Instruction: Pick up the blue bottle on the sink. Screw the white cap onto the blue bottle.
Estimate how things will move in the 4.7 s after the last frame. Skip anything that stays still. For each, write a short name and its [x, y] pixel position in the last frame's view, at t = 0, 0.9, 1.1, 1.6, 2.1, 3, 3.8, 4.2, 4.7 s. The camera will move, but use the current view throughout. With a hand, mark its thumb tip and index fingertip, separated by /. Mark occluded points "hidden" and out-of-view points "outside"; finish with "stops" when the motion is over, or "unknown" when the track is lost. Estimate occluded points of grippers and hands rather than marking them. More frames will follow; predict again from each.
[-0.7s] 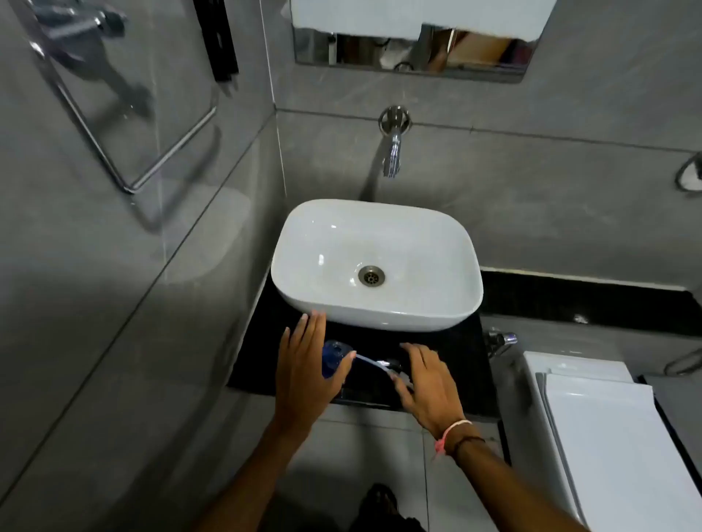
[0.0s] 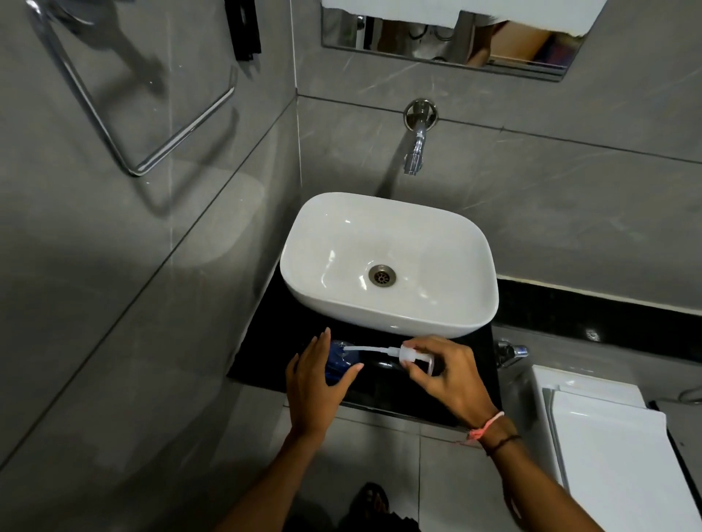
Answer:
white pump cap: [408, 355] [341, 345] [343, 348] [339, 341] stops
left hand: [361, 367]/[327, 334] [357, 367]/[330, 339] [354, 368]/[329, 337] [352, 375]/[329, 346] [351, 373]/[329, 339] [352, 370]/[328, 338] [350, 374]/[329, 342] stops
right hand: [404, 361]/[403, 346] [335, 355]/[339, 337] [340, 360]/[339, 343] [335, 358]/[342, 336] [332, 355]/[348, 340] [340, 355]/[339, 336] [332, 354]/[334, 336] [331, 352]/[332, 332] [332, 354]/[335, 330]

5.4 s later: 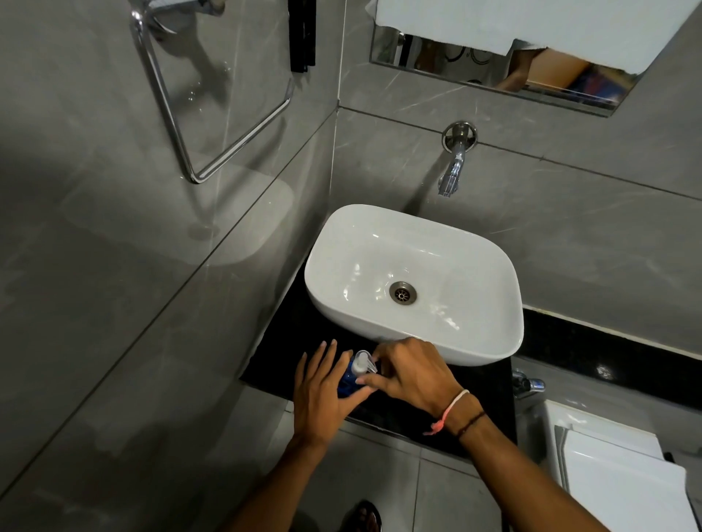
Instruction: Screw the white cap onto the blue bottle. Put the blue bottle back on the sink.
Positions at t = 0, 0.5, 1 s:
blue bottle: [351, 377] [351, 378] [336, 368]
white pump cap: [363, 363] [362, 363] [338, 351]
left hand: [371, 385]/[344, 356] [368, 386]/[344, 356] [349, 378]/[326, 345]
right hand: [360, 377]/[367, 351] [352, 381]/[361, 356] [397, 354]/[418, 321]

